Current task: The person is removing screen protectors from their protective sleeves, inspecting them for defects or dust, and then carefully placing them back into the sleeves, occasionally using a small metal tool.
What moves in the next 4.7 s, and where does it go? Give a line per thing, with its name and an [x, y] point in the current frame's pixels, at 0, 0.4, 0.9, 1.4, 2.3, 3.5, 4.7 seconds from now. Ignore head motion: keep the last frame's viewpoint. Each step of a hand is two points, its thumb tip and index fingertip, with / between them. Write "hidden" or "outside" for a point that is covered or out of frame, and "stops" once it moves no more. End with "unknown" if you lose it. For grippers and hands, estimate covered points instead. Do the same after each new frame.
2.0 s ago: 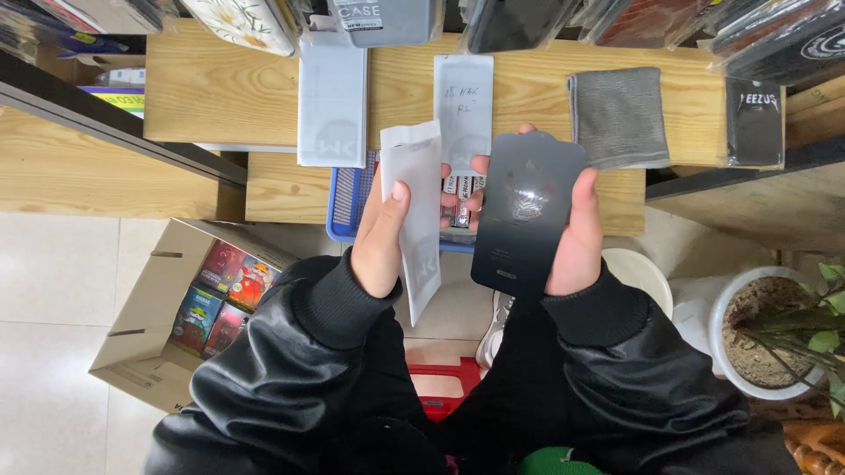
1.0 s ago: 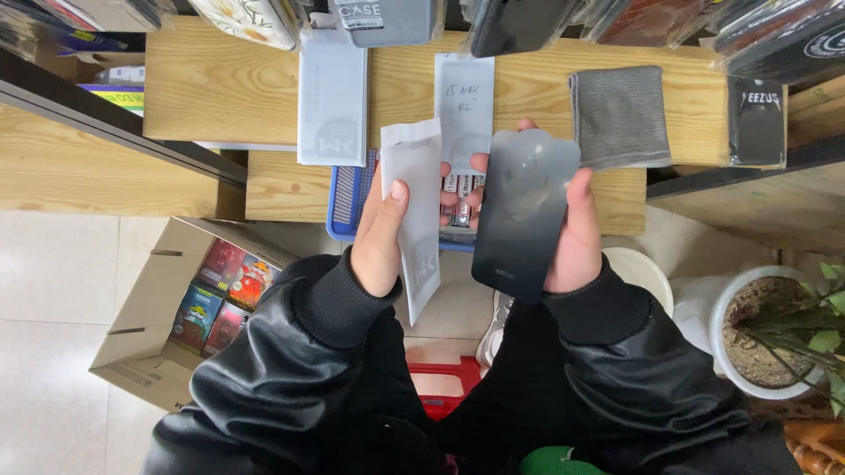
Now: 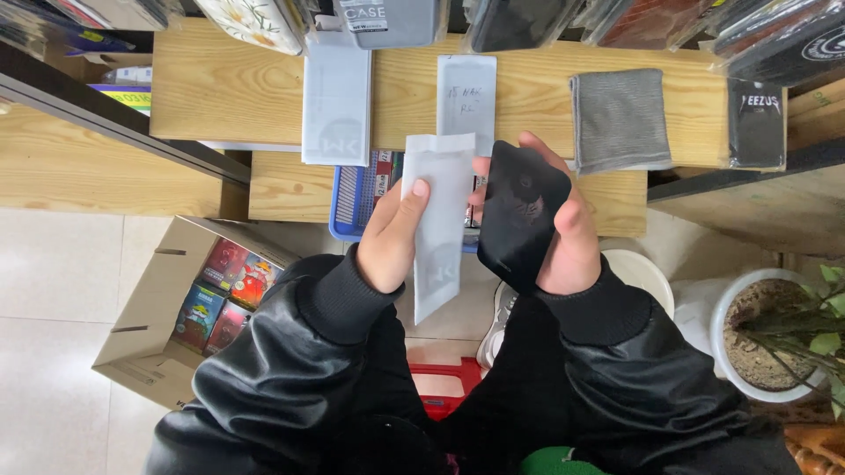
white paper sleeve: [437, 224] [453, 238] [448, 253] [451, 236] [456, 220] [464, 223] [450, 265]
black screen protector: [522, 216] [548, 218] [600, 209] [574, 190] [567, 178] [563, 178] [476, 197]
left hand: [419, 181]/[454, 179] [444, 215]/[459, 184] [454, 213]/[461, 202] [469, 223]/[468, 216] [468, 214]/[472, 203] [470, 218]/[475, 207] [459, 205]/[455, 213]
right hand: [569, 208]/[524, 140] [617, 204]/[578, 125] [709, 197]/[666, 112] [673, 170]/[633, 135] [646, 150]/[622, 130] [632, 146]/[614, 140] [488, 217]/[494, 166]

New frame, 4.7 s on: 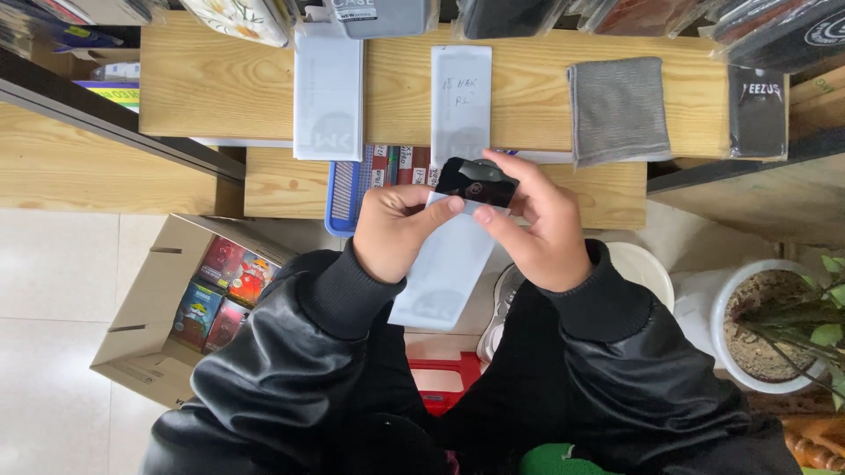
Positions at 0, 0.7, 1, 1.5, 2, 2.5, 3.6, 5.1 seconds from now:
white paper sleeve: [446, 261] [445, 261] [448, 256] [452, 257] [458, 252] [457, 252] [424, 205] [438, 239]
left hand: [455, 199]/[451, 208] [452, 184]/[454, 185] [426, 174]/[436, 171] [439, 180]/[442, 186] [484, 219]/[480, 211] [483, 222]/[478, 208] [390, 155]/[402, 177] [434, 181]/[434, 194]
right hand: [484, 212]/[489, 160] [462, 230]/[463, 192] [468, 225]/[471, 183] [474, 225]/[476, 196] [476, 210]/[478, 184] [479, 210]/[478, 191] [420, 289]/[424, 297] [522, 227]/[537, 222]

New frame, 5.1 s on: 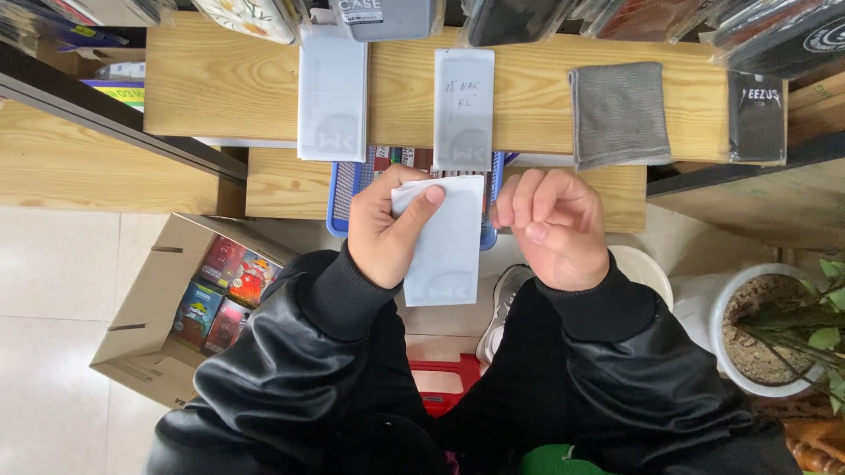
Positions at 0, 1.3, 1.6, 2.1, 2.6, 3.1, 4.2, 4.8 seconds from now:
white paper sleeve: [441, 240] [438, 239] [438, 239] [437, 238] [436, 238] [436, 237] [462, 191] [481, 210]
left hand: [438, 183]/[437, 195] [410, 171]/[423, 187] [412, 171]/[423, 187] [410, 171]/[420, 185] [408, 170]/[420, 186] [408, 170]/[417, 184] [433, 173]/[437, 171] [468, 211]/[466, 212]
right hand: [524, 228]/[539, 223] [535, 241]/[549, 241] [526, 230]/[546, 234] [518, 238]/[542, 231] [511, 238]/[535, 241] [498, 240]/[523, 248] [452, 226]/[440, 236] [540, 164]/[526, 172]

